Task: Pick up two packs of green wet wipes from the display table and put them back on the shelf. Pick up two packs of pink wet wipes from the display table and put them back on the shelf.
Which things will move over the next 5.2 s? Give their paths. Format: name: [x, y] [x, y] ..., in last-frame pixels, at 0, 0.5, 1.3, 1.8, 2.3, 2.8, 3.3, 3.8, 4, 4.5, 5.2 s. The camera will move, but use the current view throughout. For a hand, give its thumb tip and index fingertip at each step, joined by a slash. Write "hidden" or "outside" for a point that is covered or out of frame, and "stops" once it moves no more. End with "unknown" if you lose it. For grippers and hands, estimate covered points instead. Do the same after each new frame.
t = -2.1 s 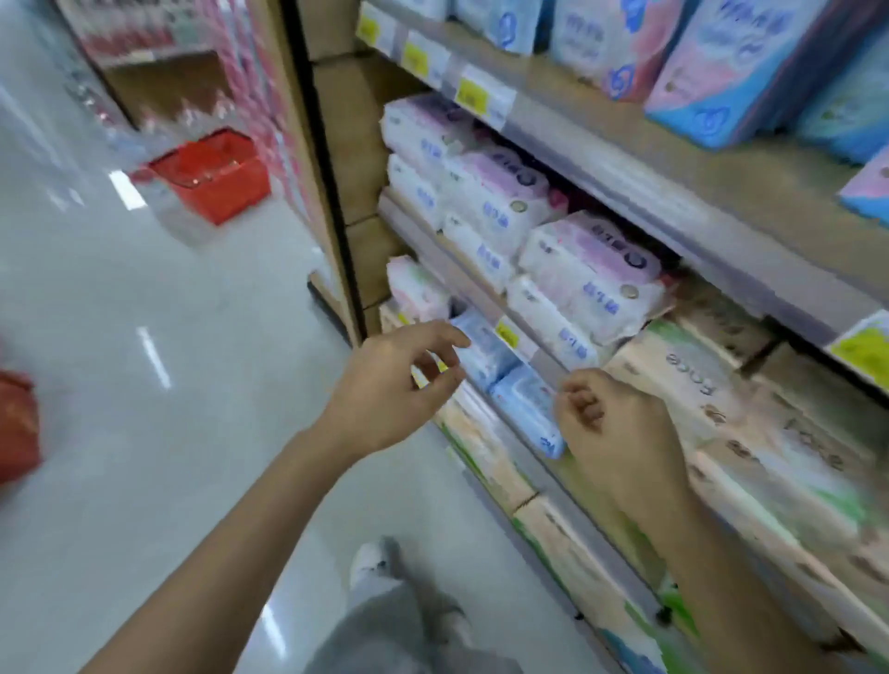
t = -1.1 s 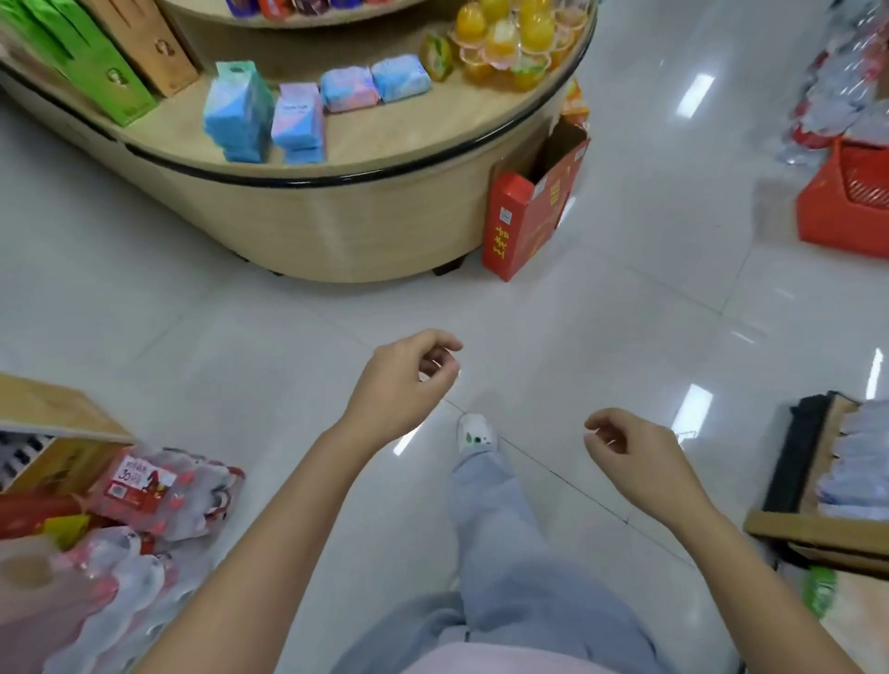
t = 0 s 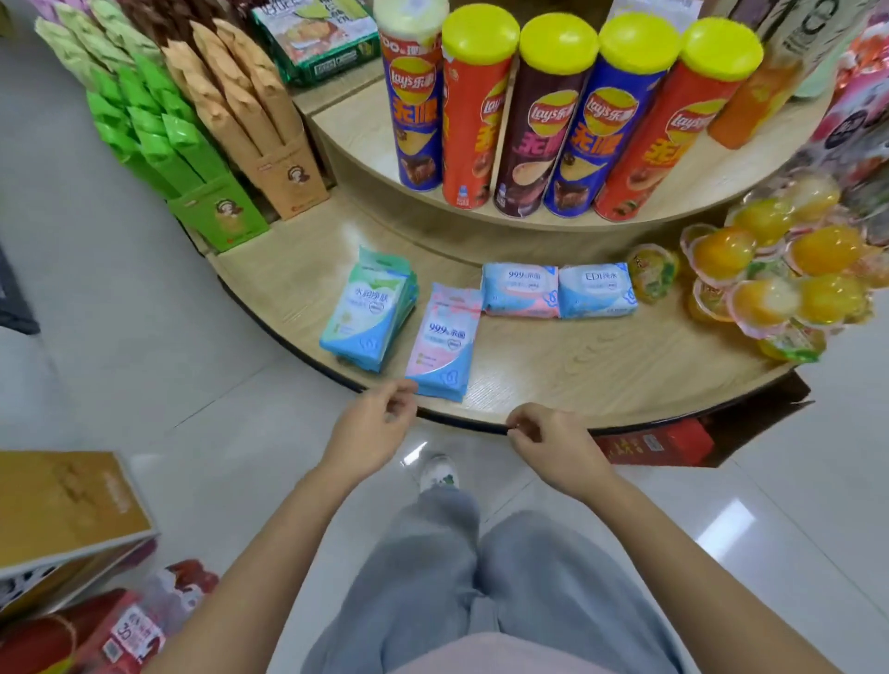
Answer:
pink wet wipes pack: [444, 341] [449, 333] [448, 350] [388, 354] [418, 331] [577, 323] outside outside hidden hidden hidden
pink wet wipes pack: hidden hidden [447, 304] [449, 341] [497, 339] [661, 373] outside hidden hidden hidden hidden
left hand: [412, 399]/[418, 383] [464, 360]/[423, 337] [448, 364]/[427, 357] [389, 373]/[368, 364] [412, 351]/[396, 338] [559, 343]/[561, 321] outside outside unknown
right hand: [515, 429]/[508, 425] [506, 381]/[502, 379] [472, 336]/[477, 340] [440, 352]/[461, 359] [497, 355]/[510, 355] [647, 409]/[666, 403] outside unknown

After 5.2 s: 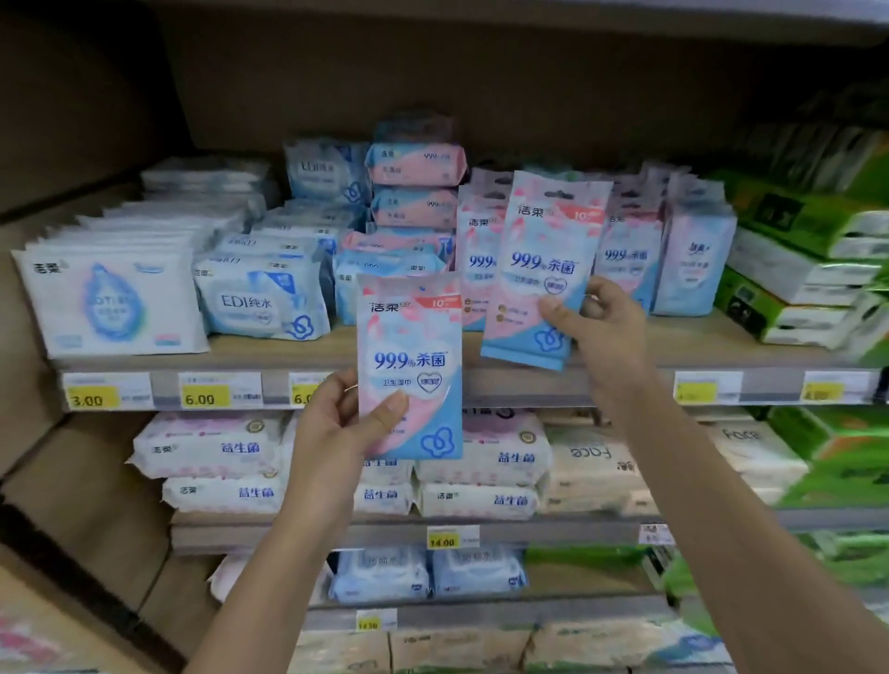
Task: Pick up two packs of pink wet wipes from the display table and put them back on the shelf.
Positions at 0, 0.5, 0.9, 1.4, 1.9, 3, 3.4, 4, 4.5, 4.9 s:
pink wet wipes pack: [410, 367] [428, 327] [511, 272] [511, 287] [500, 286] hidden hidden hidden hidden hidden
pink wet wipes pack: [545, 271] [504, 273] hidden hidden hidden hidden hidden hidden hidden hidden
left hand: [400, 401]/[386, 375] [418, 356]/[404, 331] [502, 301]/[472, 258] [492, 310]/[465, 275] [472, 313]/[454, 279] unknown
right hand: [536, 304]/[551, 291] [502, 295]/[537, 278] [526, 301]/[533, 280] [514, 319]/[541, 287] [530, 310]/[552, 286] unknown

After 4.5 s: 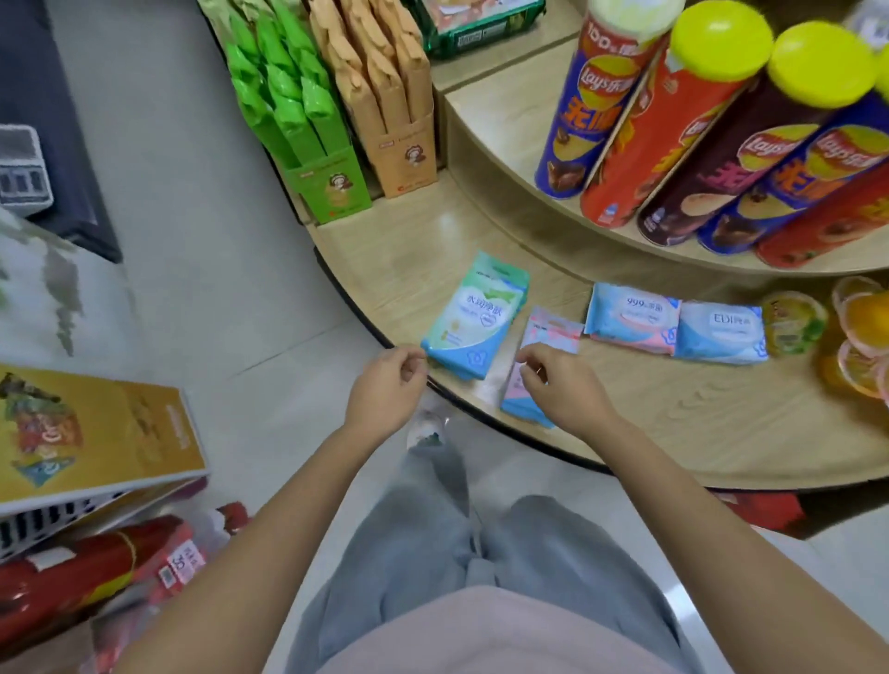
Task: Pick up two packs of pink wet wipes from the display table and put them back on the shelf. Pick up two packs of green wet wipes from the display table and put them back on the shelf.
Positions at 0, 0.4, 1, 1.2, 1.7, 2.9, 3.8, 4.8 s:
green wet wipes pack: [475, 315] [481, 314] [427, 311] [413, 312] [464, 284] outside hidden hidden
green wet wipes pack: hidden hidden [482, 291] [478, 300] [521, 330] outside hidden hidden
left hand: [420, 367]/[425, 356] [488, 329]/[465, 307] [420, 316]/[405, 303] [406, 319]/[391, 307] [461, 290]/[450, 278] outside unknown
right hand: [527, 367]/[518, 360] [521, 345]/[518, 337] [465, 309]/[498, 313] [466, 321]/[502, 321] [515, 354]/[539, 351] outside unknown

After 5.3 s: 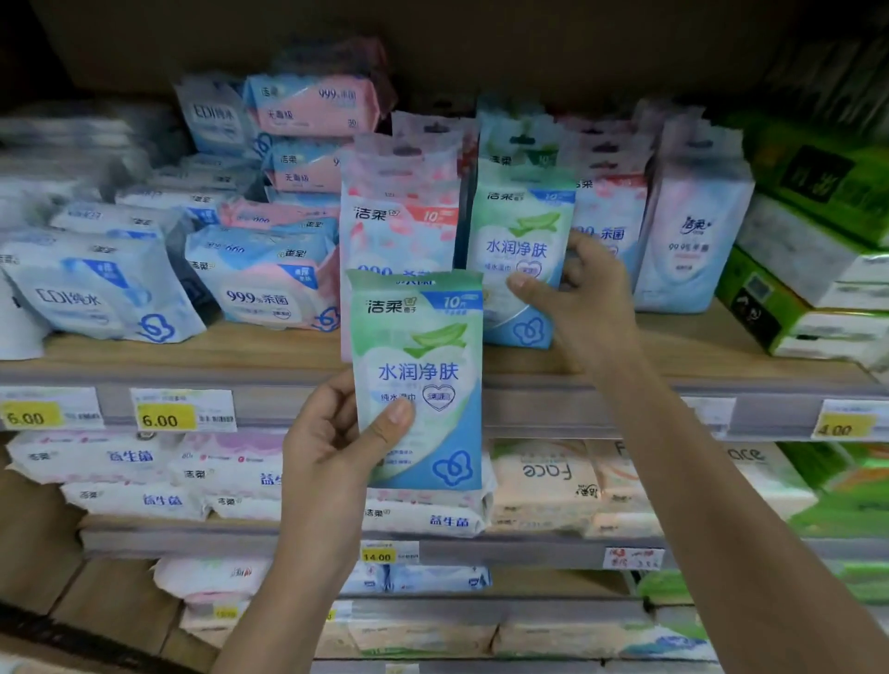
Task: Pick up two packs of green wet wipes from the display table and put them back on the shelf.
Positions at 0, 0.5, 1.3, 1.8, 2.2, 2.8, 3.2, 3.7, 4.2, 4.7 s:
green wet wipes pack: [418, 379] [547, 282] [524, 261] [505, 246] [514, 237] [510, 231] [506, 230] stops
green wet wipes pack: [518, 258] [525, 157] hidden hidden hidden hidden hidden hidden hidden hidden
pink wet wipes pack: [608, 229] [608, 229] [608, 229] [608, 229] [608, 229] [608, 229] [608, 229] [644, 238] [619, 238] [621, 316]
left hand: [404, 414]/[393, 385] [541, 302]/[513, 279] [514, 282]/[486, 237] [501, 305]/[485, 196] [499, 291]/[506, 202] [487, 276]/[497, 198] [493, 312]/[510, 270] [584, 301]/[583, 248] [581, 303]/[580, 248] [441, 585]/[457, 583]
right hand: [510, 281]/[531, 249] [568, 299]/[562, 252] [572, 250]/[556, 235] [524, 305]/[535, 269] [520, 293]/[530, 259] [525, 276]/[547, 253] [544, 282]/[541, 241] [639, 297]/[669, 255] [621, 285]/[640, 259] [504, 542]/[501, 553]

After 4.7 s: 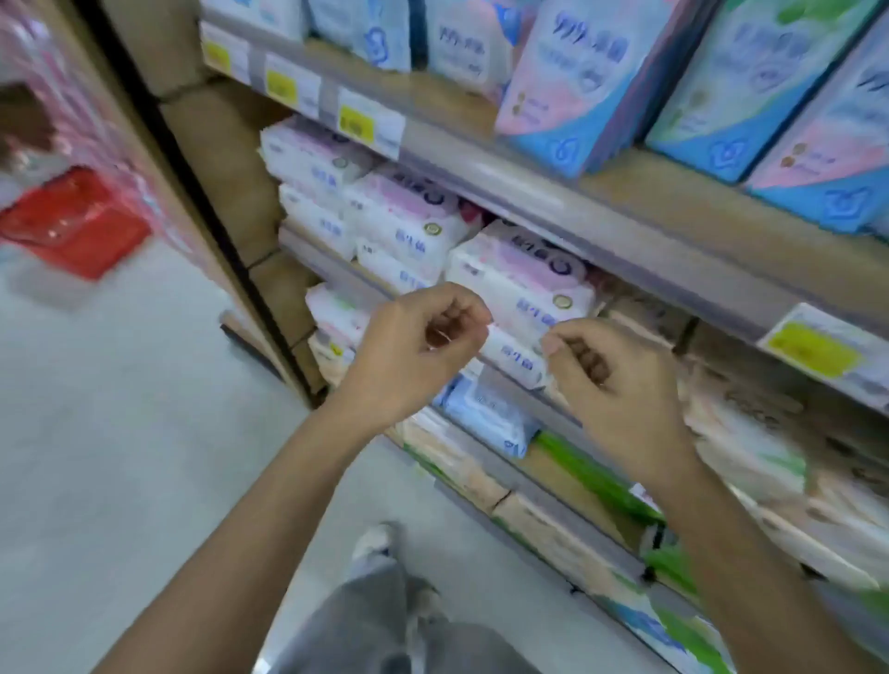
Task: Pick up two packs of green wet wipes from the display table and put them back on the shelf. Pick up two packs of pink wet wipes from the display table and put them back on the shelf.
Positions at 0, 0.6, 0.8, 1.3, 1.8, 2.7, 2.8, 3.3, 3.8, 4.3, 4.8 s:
left hand: [482, 336]/[495, 331] outside outside outside unknown
right hand: [552, 340]/[543, 351] outside outside outside unknown

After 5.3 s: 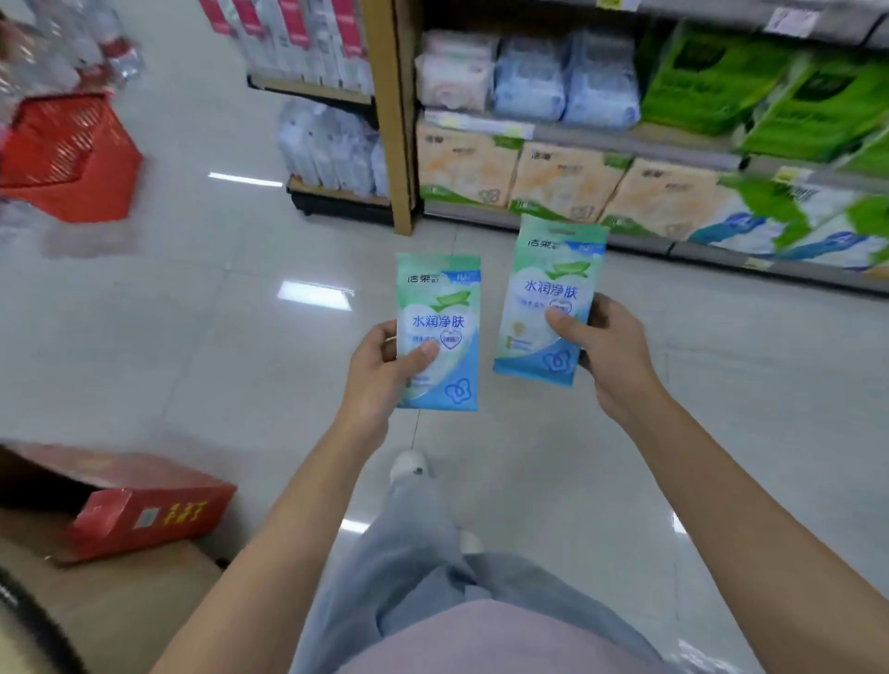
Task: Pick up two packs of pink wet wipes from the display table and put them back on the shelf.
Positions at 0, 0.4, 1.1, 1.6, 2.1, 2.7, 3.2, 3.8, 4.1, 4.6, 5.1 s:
green wet wipes pack: [438, 331] [556, 15] outside outside outside outside outside outside outside hidden hidden
green wet wipes pack: [550, 300] [672, 19] outside outside outside outside hidden hidden hidden hidden hidden
left hand: [437, 337]/[423, 324] [550, 29]/[541, 14] outside outside outside outside outside outside outside [578, 66]/[578, 63] [606, 400]/[604, 391]
right hand: [553, 306]/[558, 292] [666, 66]/[675, 54] outside outside outside outside outside outside outside [607, 61]/[602, 68] [491, 301]/[488, 311]

